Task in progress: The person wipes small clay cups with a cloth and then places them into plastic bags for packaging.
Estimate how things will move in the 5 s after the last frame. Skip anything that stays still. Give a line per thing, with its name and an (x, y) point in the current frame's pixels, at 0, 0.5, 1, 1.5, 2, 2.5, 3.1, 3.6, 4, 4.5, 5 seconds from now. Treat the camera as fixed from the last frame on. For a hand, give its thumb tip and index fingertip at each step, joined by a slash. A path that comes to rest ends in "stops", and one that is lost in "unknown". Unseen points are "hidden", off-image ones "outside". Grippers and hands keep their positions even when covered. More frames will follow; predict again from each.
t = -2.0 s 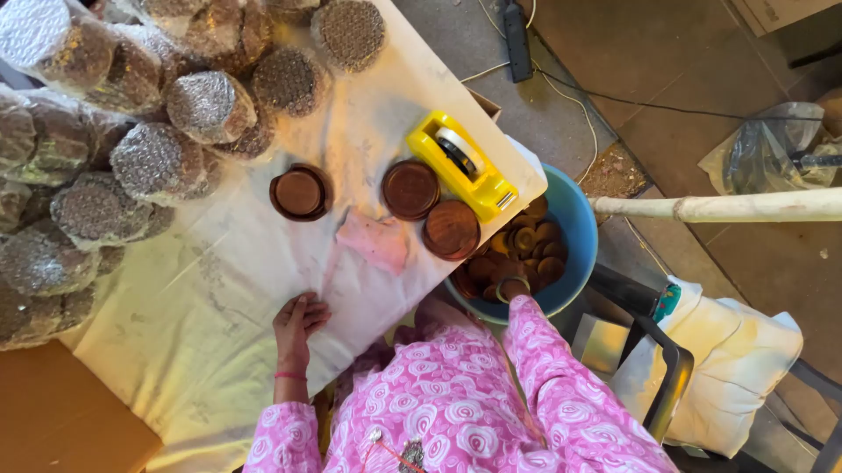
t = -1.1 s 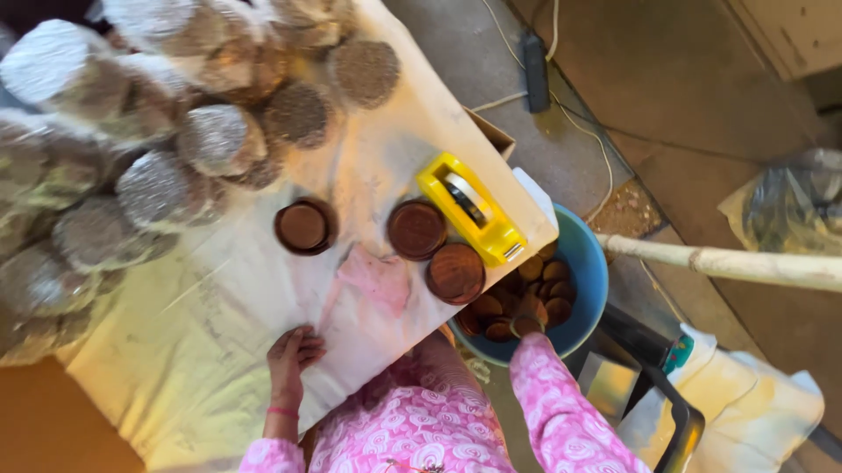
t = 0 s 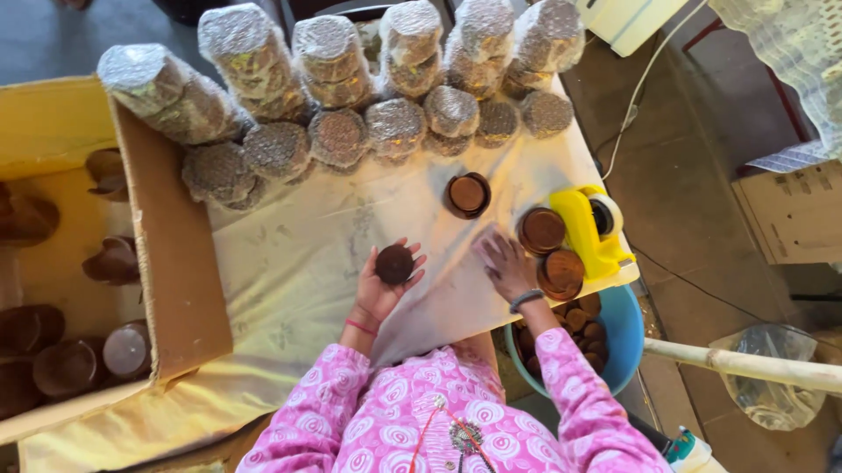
pink wiping cloth: (492, 247) (412, 260) (407, 261) (422, 256) (415, 241) (411, 243) (394, 248) (377, 251) (408, 269) (427, 284) (486, 312)
small dark brown disc: (393, 264) (411, 280) (408, 269) (405, 258) (409, 267) (410, 260) (397, 267) (400, 258) (403, 252) (420, 260) (422, 262)
left hand: (373, 247)/(405, 239) (399, 244)/(421, 232) (397, 244)/(418, 231) (385, 242)/(401, 233) (390, 243)/(423, 236) (394, 244)/(406, 245) (375, 241)/(412, 227) (378, 237)/(411, 223) (383, 237)/(394, 223) (412, 250)/(415, 252) (411, 260)/(414, 258)
right hand: (488, 272)/(484, 241) (411, 278)/(407, 260) (412, 279)/(405, 257) (422, 256)/(423, 237) (417, 257)/(418, 235) (416, 253)/(418, 229) (403, 261)/(401, 238) (390, 270)/(384, 244) (418, 256)/(418, 244) (438, 265)/(434, 264) (498, 315)/(491, 296)

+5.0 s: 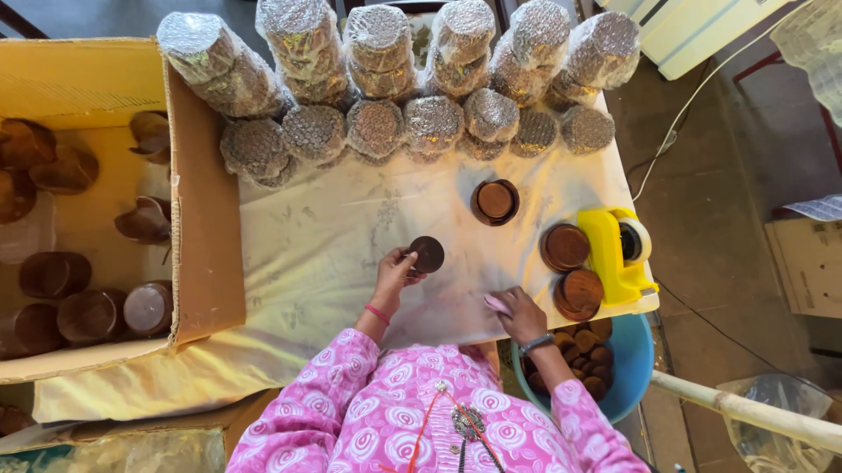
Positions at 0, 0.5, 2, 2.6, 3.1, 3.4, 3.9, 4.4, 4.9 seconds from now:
pink wiping cloth: (500, 305) (511, 287) stops
small dark brown disc: (425, 255) (445, 256) (492, 197) (474, 209) (474, 210) (468, 204) stops
round brown cup-shaped holder: (495, 202) (495, 202) (491, 200) (473, 212) (473, 212) (467, 206) stops
left hand: (415, 252)/(416, 250) (432, 257)/(434, 254) (413, 275)/(422, 277) (415, 275)/(423, 276) (414, 275)/(424, 276) (414, 277)/(422, 277) (433, 323)/(437, 331) (352, 323)/(354, 313) (164, 455)/(157, 454)
right hand: (497, 314)/(492, 295) (473, 265)/(480, 253) (470, 213)/(516, 174) (460, 233)/(491, 183) (455, 231)/(477, 187) (456, 256)/(474, 215) (457, 297)/(460, 287) (450, 281)/(451, 258) (446, 270)/(448, 258)

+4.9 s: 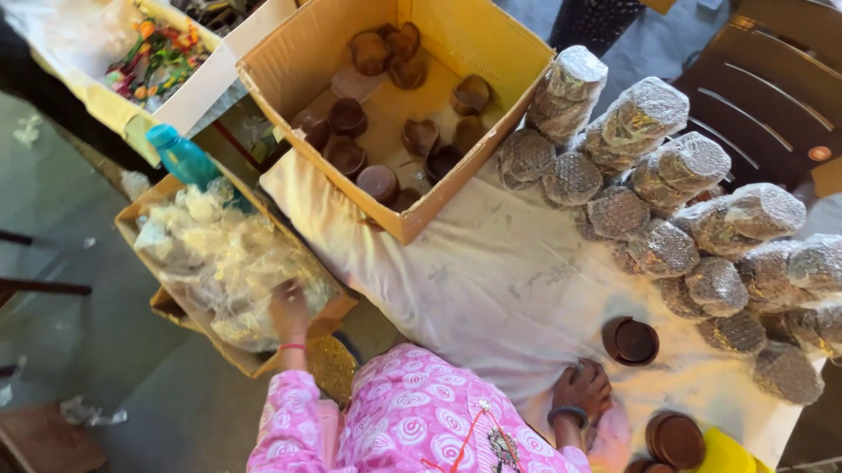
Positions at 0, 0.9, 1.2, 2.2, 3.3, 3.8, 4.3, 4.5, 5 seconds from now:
small crumpled plastic wrap: hidden (385, 265) (441, 260) (486, 294) hidden hidden hidden hidden hidden
clear bubble wrap sheet: hidden hidden hidden hidden hidden hidden (255, 261) (256, 262) (334, 260)
left hand: (298, 284)/(292, 280) (372, 259)/(388, 260) (429, 256)/(448, 253) (464, 276)/(473, 269) (259, 224)/(241, 201) (269, 234)/(245, 221) (235, 228)/(235, 231) (275, 225)/(277, 224) (320, 248)/(315, 222)
right hand: (572, 366)/(582, 359) (539, 335)/(555, 330) (484, 297)/(485, 278) (518, 318)/(519, 311) (467, 290)/(464, 287) (468, 288)/(465, 286) (464, 289)/(462, 287) (439, 276)/(439, 270) (372, 266)/(380, 273)

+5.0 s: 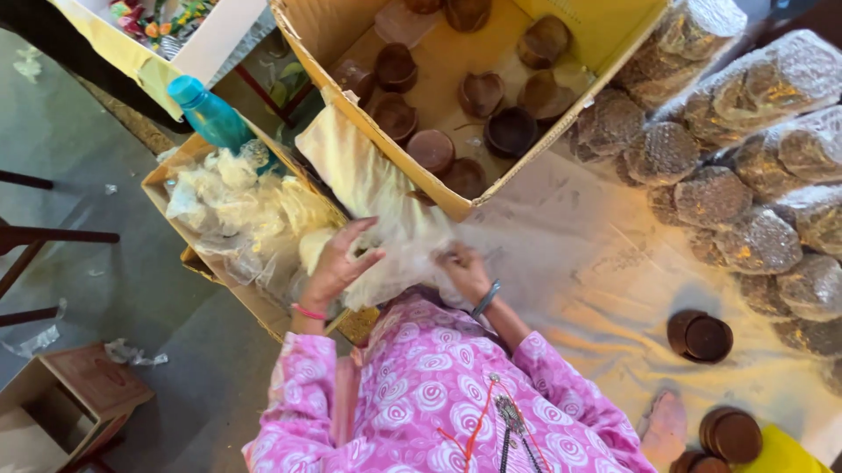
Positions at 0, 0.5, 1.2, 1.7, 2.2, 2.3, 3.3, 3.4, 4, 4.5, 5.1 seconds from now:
clear bubble wrap sheet: (392, 259) (562, 288) (633, 359) (635, 344) (619, 325) (611, 324) (613, 318) (610, 323) (637, 362) (657, 361) (656, 330)
left hand: (384, 254)/(376, 221) (324, 283)/(303, 261) (601, 295)/(601, 302) (598, 294)/(603, 298) (562, 279)/(566, 283) (561, 280)/(568, 283) (559, 266)/(560, 271) (564, 270)/(561, 261) (619, 309)/(628, 321) (642, 305)/(646, 308) (652, 300)/(661, 281)
right hand: (428, 262)/(435, 268) (604, 319)/(598, 315) (680, 404)/(678, 398) (659, 377)/(643, 367) (641, 381)/(649, 369) (641, 383)/(656, 376) (625, 382)/(635, 382) (632, 383)/(644, 384) (688, 390)/(685, 388) (710, 396)/(708, 394) (723, 375)/(712, 373)

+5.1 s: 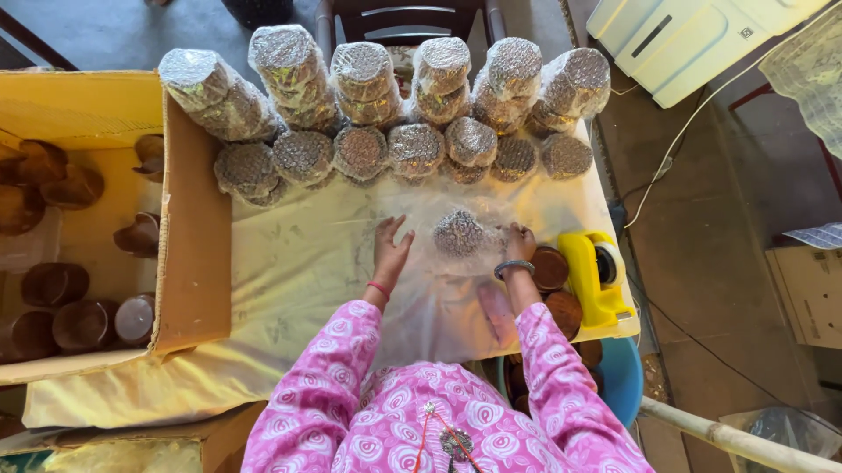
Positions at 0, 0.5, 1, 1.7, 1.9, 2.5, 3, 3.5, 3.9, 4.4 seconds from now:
round brown cup-shaped holder: (458, 234) (458, 234) (449, 242) (457, 249) (459, 249) (444, 267) (418, 267) stops
clear bubble wrap sheet: (455, 236) (467, 244) (450, 241) (456, 249) (457, 249) (444, 267) (420, 274) (411, 278) (400, 270) (391, 266)
left hand: (413, 232)/(404, 214) (456, 267)/(448, 225) (449, 272)/(441, 225) (447, 279)/(434, 224) (447, 280)/(437, 227) (436, 293)/(426, 256) (382, 259)/(380, 265) (340, 271)/(331, 265) (416, 304)/(419, 283) (412, 305)/(419, 281)
right hand: (516, 221)/(512, 226) (511, 240)/(522, 236) (449, 244)/(447, 224) (462, 279)/(473, 222) (462, 281)/(474, 224) (449, 295)/(462, 251) (452, 252)/(445, 262) (486, 258)/(490, 247) (442, 262)/(434, 243) (433, 255)/(432, 249)

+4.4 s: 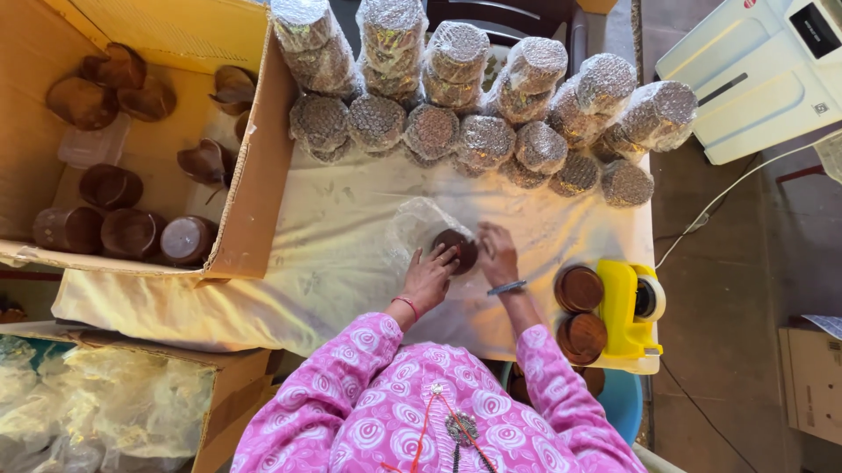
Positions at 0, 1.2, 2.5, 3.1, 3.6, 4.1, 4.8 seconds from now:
clear bubble wrap sheet: (435, 239) (444, 244) (445, 247) (445, 244) (444, 245) (428, 243) (449, 253)
left hand: (445, 282)/(457, 261) (443, 284)/(456, 246) (447, 258)/(445, 254) (450, 240)/(452, 228) (437, 266)/(442, 229) (377, 223)/(371, 223) (454, 280)/(463, 249)
right hand: (478, 239)/(479, 233) (471, 283)/(476, 263) (477, 267)/(483, 257) (460, 253)/(466, 235) (461, 250)/(468, 234) (461, 248)/(467, 232) (510, 262)/(518, 249)

